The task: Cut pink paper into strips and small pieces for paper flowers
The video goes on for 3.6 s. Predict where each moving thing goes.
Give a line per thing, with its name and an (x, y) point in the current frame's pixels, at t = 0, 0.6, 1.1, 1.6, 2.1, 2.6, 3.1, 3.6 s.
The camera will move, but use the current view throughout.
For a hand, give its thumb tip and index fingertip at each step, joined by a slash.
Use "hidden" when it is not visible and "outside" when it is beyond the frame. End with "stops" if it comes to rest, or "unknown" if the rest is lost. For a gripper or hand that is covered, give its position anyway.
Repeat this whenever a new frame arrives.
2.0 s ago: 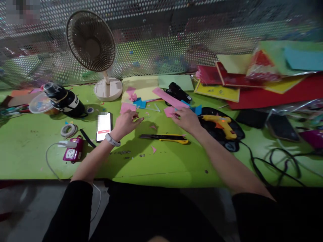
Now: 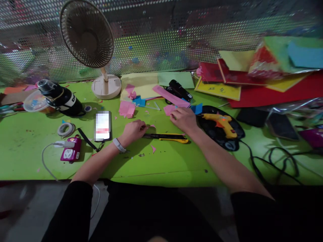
small pink paper square: (169, 110) (158, 121) (154, 131) (157, 129) (156, 129) (156, 130) (158, 128) (159, 130)
left hand: (147, 127)/(145, 130) (152, 121)/(155, 125) (154, 131)/(154, 130) (156, 129)/(157, 129) (158, 134)/(160, 129) stops
right hand: (172, 115)/(171, 117) (165, 125)/(163, 125) (162, 139)/(155, 134) (159, 134)/(156, 133) (158, 132)/(159, 132) (157, 133)/(159, 133) (159, 129)/(164, 126) (158, 131)/(164, 137)

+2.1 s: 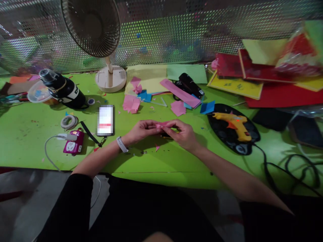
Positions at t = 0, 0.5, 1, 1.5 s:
right hand: (162, 130)/(164, 129) (162, 130)/(163, 130) (164, 127)/(170, 123) (163, 129)/(168, 134)

